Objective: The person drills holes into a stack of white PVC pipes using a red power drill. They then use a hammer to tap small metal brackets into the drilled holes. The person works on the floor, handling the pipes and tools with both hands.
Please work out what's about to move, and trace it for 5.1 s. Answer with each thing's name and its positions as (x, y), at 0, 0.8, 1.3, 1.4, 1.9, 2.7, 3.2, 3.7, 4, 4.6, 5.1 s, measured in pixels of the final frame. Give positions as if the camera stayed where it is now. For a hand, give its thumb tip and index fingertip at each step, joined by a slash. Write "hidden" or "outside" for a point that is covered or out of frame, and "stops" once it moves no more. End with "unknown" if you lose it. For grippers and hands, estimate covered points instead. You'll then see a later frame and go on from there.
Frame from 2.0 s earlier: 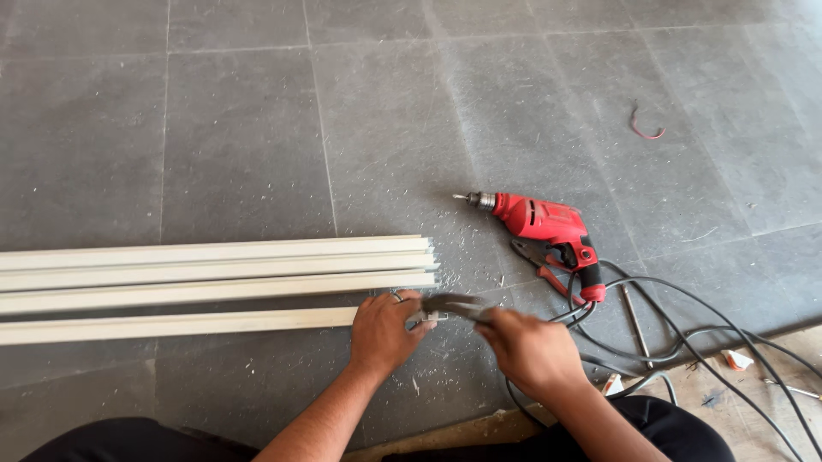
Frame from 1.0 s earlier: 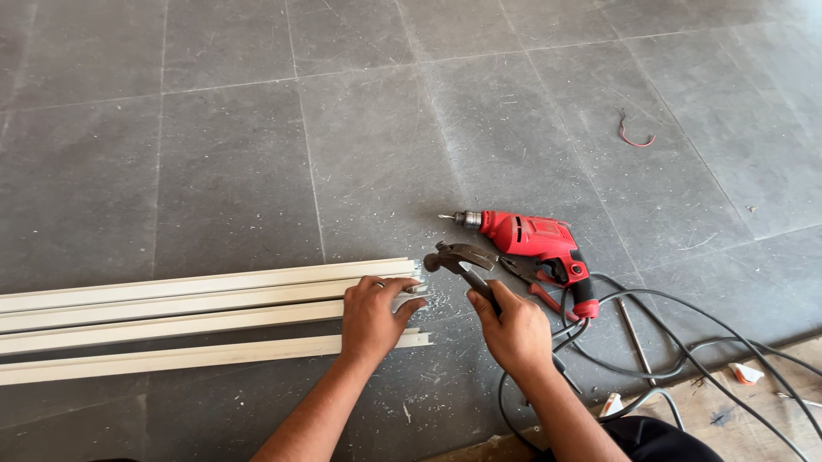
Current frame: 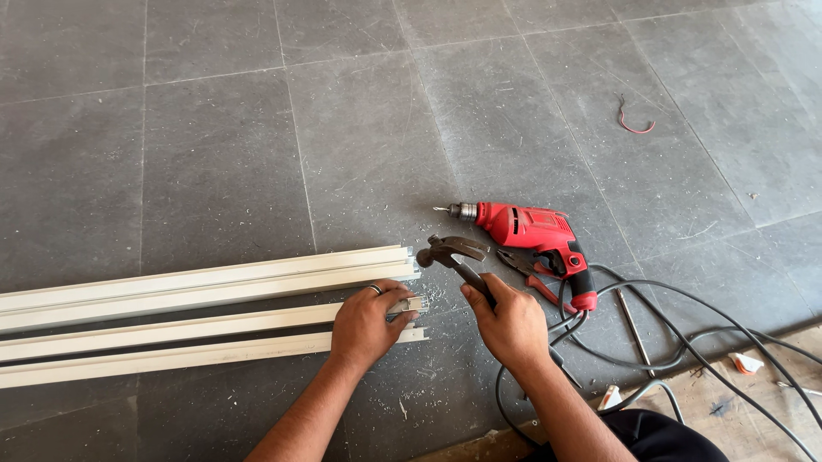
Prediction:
claw hammer: (473, 278) (472, 283) (464, 305) (463, 311) (483, 275) (486, 269) (484, 269) stops
small metal bracket: (407, 304) (407, 305) (406, 303) (401, 309) (412, 307) (401, 274) (409, 285) (419, 279) (415, 278) (407, 285) (410, 287)
long white profile: (212, 295) (212, 295) (212, 295) (212, 295) (212, 295) (212, 295) (212, 308) (217, 307) (219, 308) stops
left hand: (417, 316)/(409, 298) (417, 317)/(411, 299) (417, 314)/(411, 298) (416, 315)/(411, 298) (420, 316)/(413, 298) (406, 286)/(398, 266) (417, 299)/(411, 280) (426, 294)/(418, 275) (423, 290)/(414, 270) (415, 298)/(407, 280) (421, 298)/(411, 282)
right hand: (465, 288)/(481, 295) (465, 293)/(477, 295) (459, 319)/(470, 313) (462, 315)/(479, 315) (480, 285)/(492, 290) (480, 280)/(494, 293) (479, 280)/(491, 290) (478, 280)/(490, 291) stops

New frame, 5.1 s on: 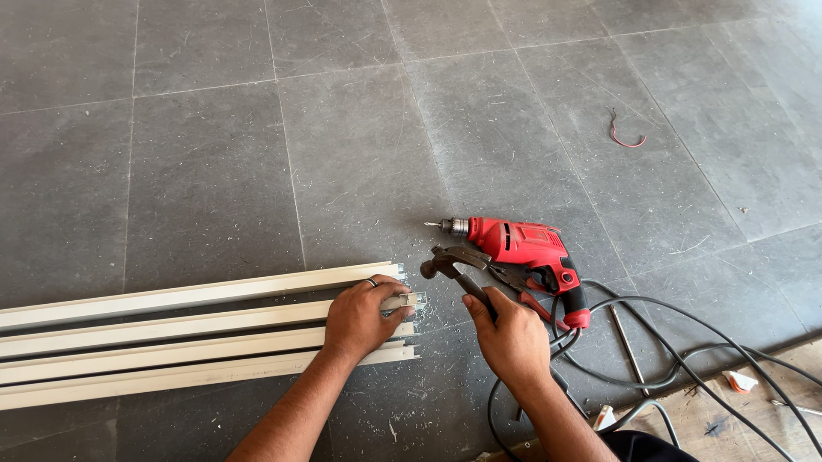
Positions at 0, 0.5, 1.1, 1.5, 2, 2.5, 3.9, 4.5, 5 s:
claw hammer: (473, 289) (474, 290) (455, 305) (458, 309) (458, 308) (471, 288) (475, 281) stops
small metal bracket: (402, 302) (406, 302) (398, 304) (397, 302) (400, 300) (407, 302) (385, 268) stops
long white profile: (212, 322) (214, 321) (209, 322) (204, 323) (199, 321) (191, 325) (201, 324) stops
left hand: (412, 314)/(402, 296) (411, 313)/(402, 296) (410, 312)/(401, 297) (409, 313)/(403, 296) (411, 311)/(403, 295) (415, 311)/(407, 290) (394, 279)/(385, 262) stops
right hand: (467, 298)/(484, 313) (467, 298)/(485, 314) (450, 316)/(467, 318) (455, 317)/(475, 320) (443, 315)/(457, 311) (466, 299)/(481, 305) stops

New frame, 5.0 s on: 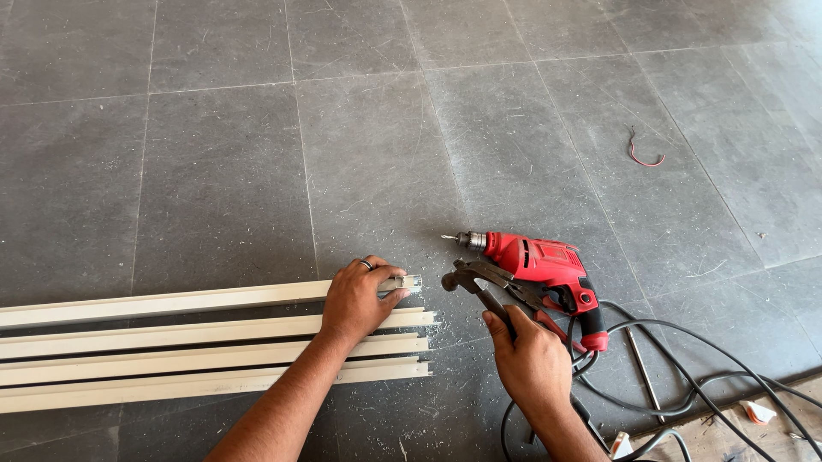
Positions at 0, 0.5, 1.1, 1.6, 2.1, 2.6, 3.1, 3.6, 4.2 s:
claw hammer: (493, 303) (467, 286) (484, 294) (482, 317) (486, 335) stops
small metal bracket: (402, 282) (402, 285) (401, 284) (412, 275) (429, 313) (429, 313) (429, 313) (429, 313) hidden
long white profile: (212, 384) (212, 384) (212, 384) (212, 384) (167, 383) (164, 368) (204, 376) (186, 361) (150, 311)
long white profile: (212, 358) (212, 358) (212, 358) (212, 358) (166, 361) (164, 350) hidden hidden (151, 331)
long white profile: (212, 332) (212, 332) (212, 332) (212, 332) (166, 338) (165, 332) hidden hidden (153, 352)
long white profile: (212, 298) (203, 299) (190, 303) (180, 310) (158, 327) (155, 326) hidden hidden (145, 379)
left hand: (408, 295)/(400, 277) (408, 295)/(401, 278) (410, 293)/(401, 275) (415, 289)/(404, 263) (333, 395)/(339, 290) (317, 388)/(333, 304) (307, 356)/(313, 361) (313, 383)/(308, 364) (294, 397)/(311, 296)
right hand: (488, 315)/(502, 324) (465, 298)/(482, 304) (486, 314)/(499, 318) (490, 336)/(493, 305) (448, 345)/(459, 309) (404, 382)/(393, 332) (343, 370)/(314, 350) (344, 410)/(330, 346) (374, 362)/(403, 296)

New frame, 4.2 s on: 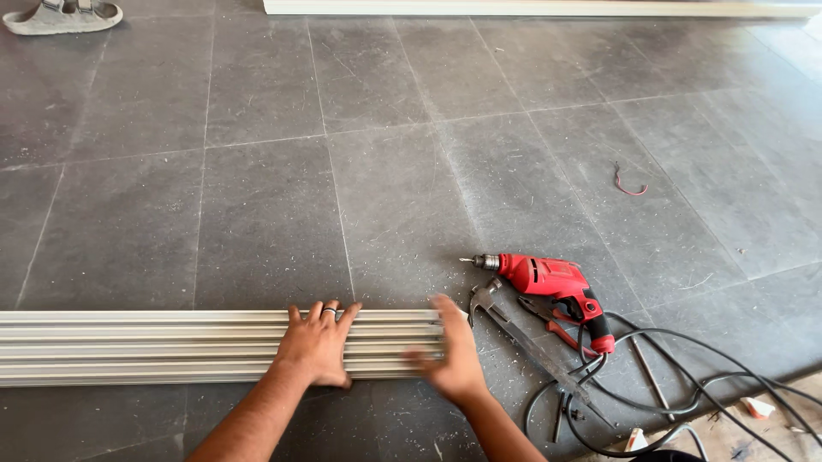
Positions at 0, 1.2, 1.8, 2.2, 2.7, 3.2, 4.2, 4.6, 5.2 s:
small metal bracket: hidden (457, 310) (424, 335) (416, 333) (418, 334) (430, 344) (433, 353) stops
long white profile: (218, 317) (233, 308) (243, 301) stops
long white profile: (218, 335) (232, 326) (240, 320) stops
long white profile: (218, 354) (232, 344) (238, 337) stops
long white profile: (218, 372) (232, 362) (223, 357) (226, 357) (228, 360) (231, 369) (236, 365) stops
left hand: (341, 391)/(352, 302) (364, 382)/(358, 287) (427, 348)/(421, 338) (414, 342)/(404, 329) (418, 347)/(409, 334) (431, 356)/(423, 337) (435, 370)/(427, 346) stops
right hand: (411, 355)/(432, 298) (456, 315)/(460, 300) (449, 350)/(453, 325) (432, 346)/(443, 343) (445, 339)/(447, 339) (444, 366)/(449, 356) (459, 351)/(455, 338) (441, 360)/(436, 348) (451, 350)/(441, 337)

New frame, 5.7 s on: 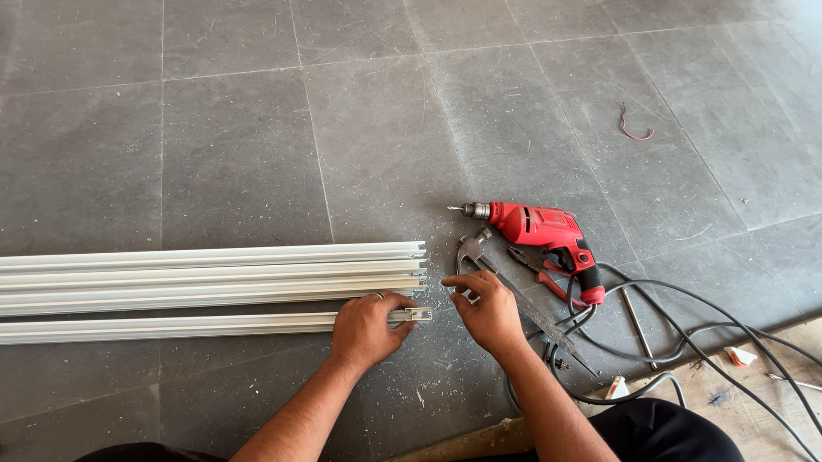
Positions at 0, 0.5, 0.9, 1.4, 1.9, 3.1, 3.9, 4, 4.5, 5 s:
claw hammer: (496, 275) (496, 275) (496, 275) (496, 275) (505, 256) (475, 282) (488, 264) stops
small metal bracket: (415, 314) (410, 314) (416, 314) (415, 314) (415, 314) (414, 314) (409, 283) stops
left hand: (416, 329)/(410, 309) (418, 328)/(410, 307) (417, 329)/(410, 310) (419, 331)/(411, 308) (417, 328)/(410, 308) (418, 324)/(411, 305) (416, 296)/(408, 276) stops
right hand: (454, 298)/(446, 281) (434, 314)/(422, 306) (477, 288)/(468, 274) (494, 292)/(505, 267) (493, 269)/(500, 265) (469, 297)/(480, 297) (480, 278)/(491, 284) stops

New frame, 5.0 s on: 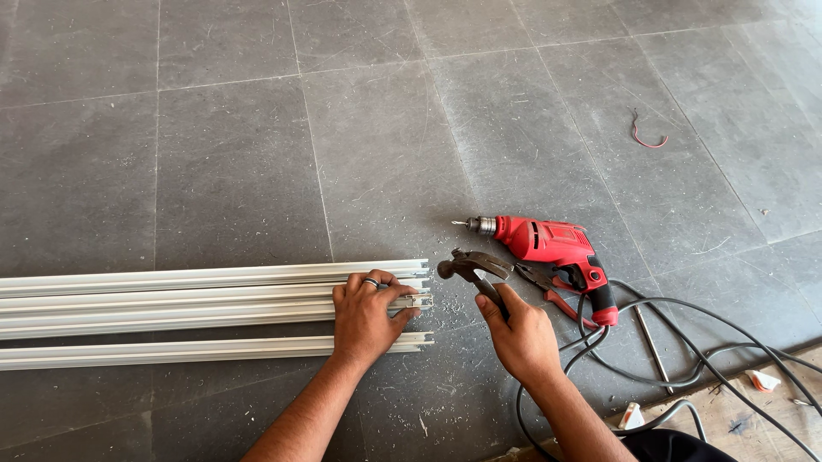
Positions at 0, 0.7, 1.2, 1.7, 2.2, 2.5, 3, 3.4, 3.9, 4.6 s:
claw hammer: (488, 289) (470, 300) (466, 298) (487, 285) (489, 281) (486, 282) (488, 283) (485, 269) (484, 270) (500, 266)
small metal bracket: (412, 300) (413, 301) (409, 300) (409, 283) (409, 282) (408, 283) (410, 282) (407, 286) (411, 274) (407, 260)
left hand: (418, 314)/(409, 295) (419, 314)/(408, 296) (417, 313)/(409, 294) (414, 296)/(404, 277) (415, 293)/(407, 276) (415, 295)/(408, 277) (416, 295)/(410, 278) (414, 295)/(411, 277) (415, 286)/(409, 267) (414, 273)/(407, 256)
right hand: (479, 298)/(490, 299) (465, 307)/(477, 306) (463, 310)/(478, 311) (483, 295)/(494, 293) (484, 289)/(495, 290) (481, 291)/(493, 289) (481, 290)/(492, 291) (471, 289)/(476, 282) (478, 283)/(488, 276) (493, 276)/(501, 279)

